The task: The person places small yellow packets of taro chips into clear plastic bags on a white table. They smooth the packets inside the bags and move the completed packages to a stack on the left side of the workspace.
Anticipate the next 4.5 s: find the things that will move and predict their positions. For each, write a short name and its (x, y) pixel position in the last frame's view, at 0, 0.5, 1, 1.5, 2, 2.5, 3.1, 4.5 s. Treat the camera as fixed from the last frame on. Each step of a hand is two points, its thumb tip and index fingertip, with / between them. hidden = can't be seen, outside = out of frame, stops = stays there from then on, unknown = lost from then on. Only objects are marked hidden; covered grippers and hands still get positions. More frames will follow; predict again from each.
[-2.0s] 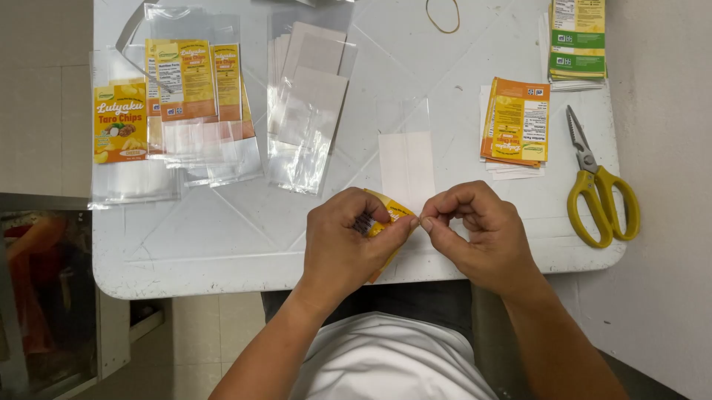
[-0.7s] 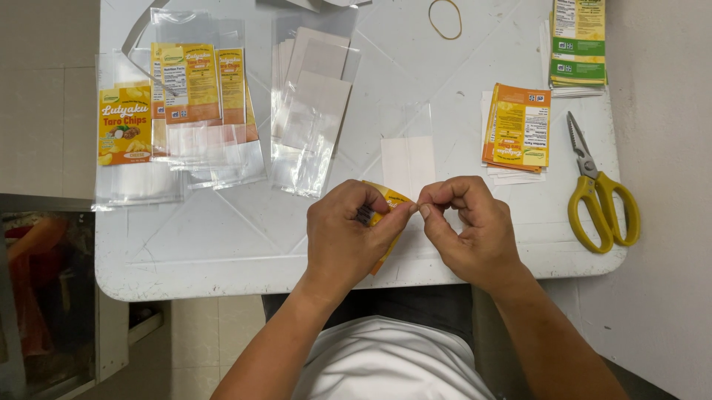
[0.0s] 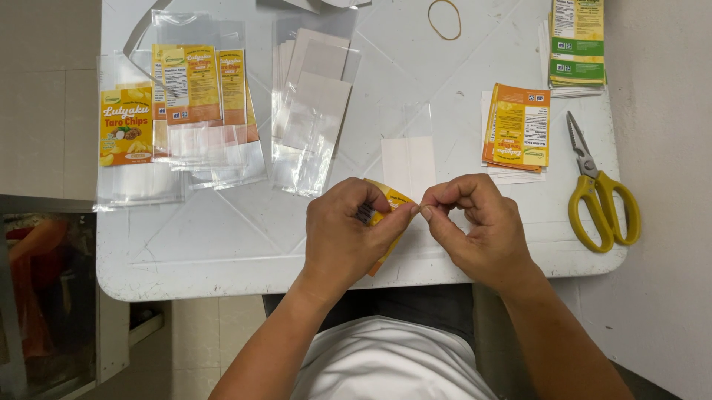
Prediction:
yellow-orange taro chips label: (383, 219) (386, 202) (405, 173) (389, 179) (390, 180) (398, 181) (408, 249) (410, 174)
left hand: (413, 206)/(382, 215) (421, 202)/(390, 212) (421, 212)/(428, 208) (414, 204)/(421, 211) (412, 210)/(414, 220) (413, 216)/(416, 225) (392, 235)/(394, 242) (399, 183)/(391, 170)
right hand: (429, 212)/(441, 202) (425, 213)/(434, 200) (443, 201)/(466, 186) (430, 206)/(447, 194) (432, 211)/(443, 203) (434, 215)/(449, 202) (419, 290)/(389, 246) (432, 185)/(444, 184)

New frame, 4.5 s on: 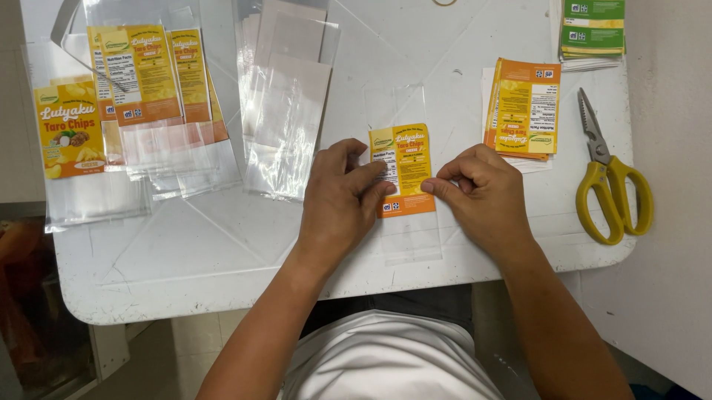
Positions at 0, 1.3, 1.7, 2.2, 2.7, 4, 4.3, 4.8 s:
yellow-orange taro chips label: (403, 170) (402, 172) (402, 173) (410, 158) (400, 169) (404, 184) (397, 191) (415, 183)
clear plastic bag with label: (404, 178) (404, 178) (404, 178) (404, 178) (402, 179) (406, 196) (399, 205) (417, 193)
white label backing paper: hidden hidden hidden (391, 174) (342, 313) hidden hidden hidden
left hand: (391, 182)/(382, 167) (388, 182)/(385, 161) (387, 185)/(384, 162) (391, 172)/(357, 107) (326, 308)/(318, 269) (431, 310)/(415, 213) (429, 303)/(403, 228) (387, 213)/(382, 162)
right hand: (428, 182)/(441, 180) (422, 166)/(439, 155) (434, 113)/(441, 114) (417, 136)/(410, 130) (377, 213)/(407, 138) (468, 195)/(462, 166) (443, 204)/(453, 174) (411, 251)/(421, 202)

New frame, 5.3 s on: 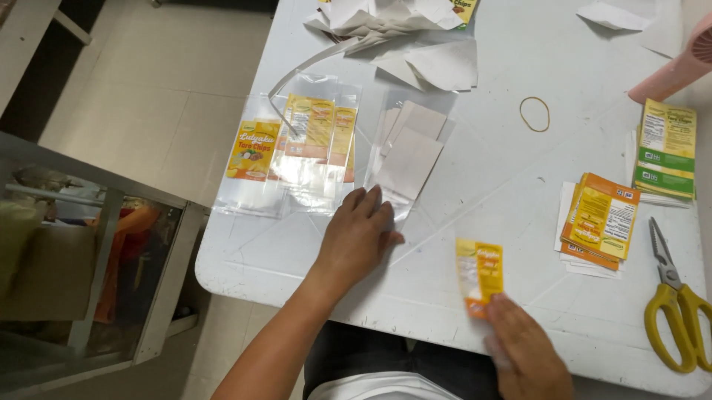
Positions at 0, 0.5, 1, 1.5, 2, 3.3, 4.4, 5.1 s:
yellow-orange taro chips label: (481, 278) (381, 180) (319, 141) stops
clear plastic bag with label: (481, 287) (380, 187) (320, 147) stops
yellow-orange taro chips label: (603, 217) (603, 217) (603, 217) (599, 215) (600, 219) (489, 280) (468, 300) (447, 282)
clear plastic bag with label: (407, 169) (407, 169) (407, 148) (418, 146) (460, 230) (492, 236) stops
yellow-orange taro chips label: hidden hidden hidden hidden hidden hidden (498, 283) (598, 228)
left hand: (400, 235)/(384, 220) (353, 182)/(348, 165) (409, 238)/(401, 176) (378, 185)/(386, 181) (461, 297)/(476, 294) (466, 269)/(462, 265) (490, 291)/(472, 285) (456, 265)/(453, 259)
right hand: (492, 340)/(493, 307) (388, 297)/(397, 247) (480, 273)/(489, 245) (581, 259)/(592, 230) (589, 240)/(644, 226) (517, 284)/(520, 264) (503, 296)/(514, 278) (623, 216)/(638, 201)

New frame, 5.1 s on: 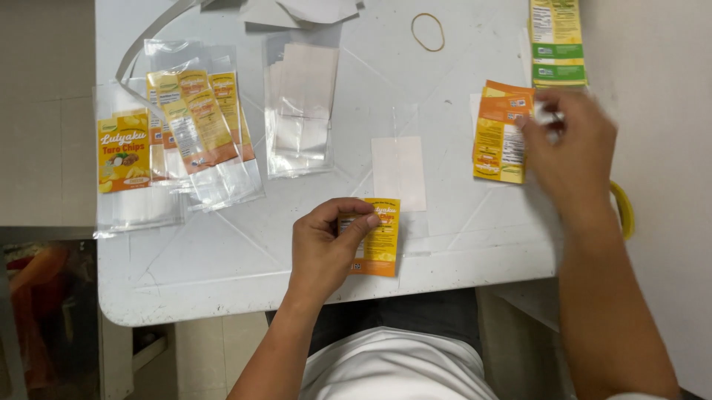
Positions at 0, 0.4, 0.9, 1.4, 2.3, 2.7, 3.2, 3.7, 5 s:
yellow-orange taro chips label: (372, 237) (383, 240) (384, 245) (384, 242) (387, 229) (387, 230) (387, 242) (387, 242) (389, 232)
left hand: (376, 217)/(372, 212) (403, 220)/(388, 217) (412, 226)/(391, 227) (413, 222)/(389, 225) (413, 220)/(394, 227) (417, 223)/(395, 227) (413, 225)/(391, 231) (411, 223)/(389, 228) (416, 220)/(394, 222)
right hand: (524, 120)/(535, 100) (422, 224)/(425, 204) (427, 229)/(440, 211) (425, 227)/(436, 217) (428, 223)/(444, 220) (430, 225)/(449, 219) (430, 229)/(450, 217) (429, 226)/(446, 215) (433, 224)/(449, 213)

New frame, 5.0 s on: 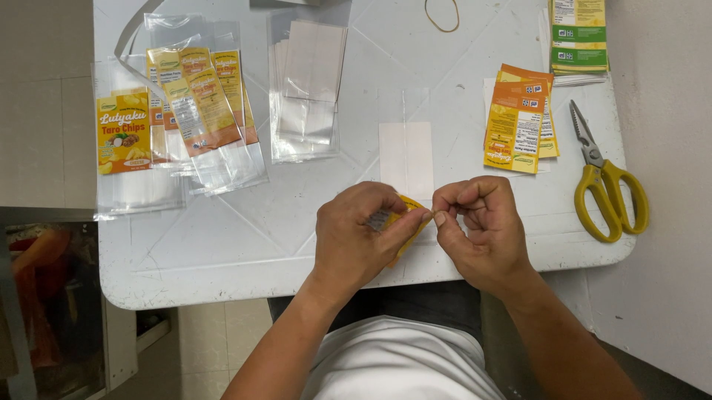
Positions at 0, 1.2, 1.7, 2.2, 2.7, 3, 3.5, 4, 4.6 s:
yellow-orange taro chips label: (396, 222) (386, 198) (381, 201) (380, 196) (399, 193) (408, 248) (413, 228) (408, 165) (406, 161)
left hand: (425, 210)/(401, 212) (418, 213)/(424, 220) (412, 218)/(414, 229) (413, 218)/(417, 227) (418, 227)/(423, 237) (383, 235)/(386, 236) (416, 213)/(404, 208) (387, 172)/(371, 104) (388, 169)/(392, 160)
right hand: (441, 215)/(459, 204) (436, 212)/(455, 206) (433, 216)/(445, 215) (435, 217)/(449, 211) (439, 225)/(458, 210) (442, 215)/(441, 201) (419, 228)/(410, 241) (421, 180)/(436, 181) (427, 179)/(444, 174)

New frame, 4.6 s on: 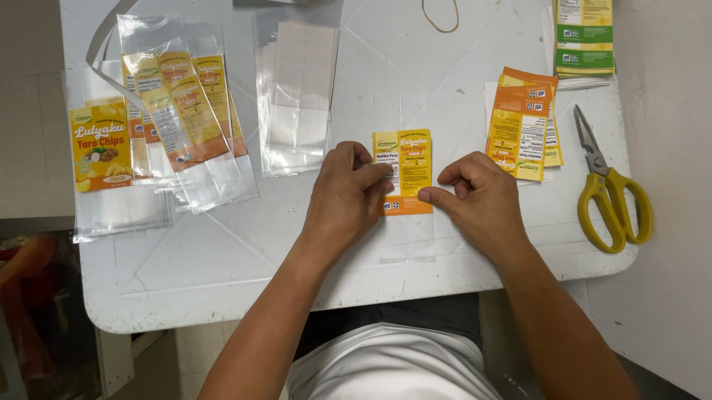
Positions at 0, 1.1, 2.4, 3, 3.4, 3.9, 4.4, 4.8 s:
yellow-orange taro chips label: (403, 172) (402, 174) (422, 152) (401, 175) (402, 238) (388, 120) (181, 111) (181, 111)
clear plastic bag with label: (404, 180) (404, 180) (404, 180) (401, 189) (396, 252) (384, 130) (184, 122) (184, 122)
white label backing paper: hidden hidden (416, 170) (313, 292) (303, 238) (273, 279) (249, 223) outside
left hand: (385, 181)/(389, 172) (401, 196)/(390, 161) (401, 160)/(358, 102) (298, 299)/(275, 305) (281, 257)/(278, 232) (255, 270)/(254, 267) (223, 242)/(221, 217) outside
right hand: (426, 191)/(443, 185) (424, 191)/(442, 184) (415, 143)/(409, 139) (379, 209)/(382, 178) (371, 341)/(384, 248) (409, 159)/(424, 119) (277, 189)/(252, 144) (434, 256)/(439, 224)

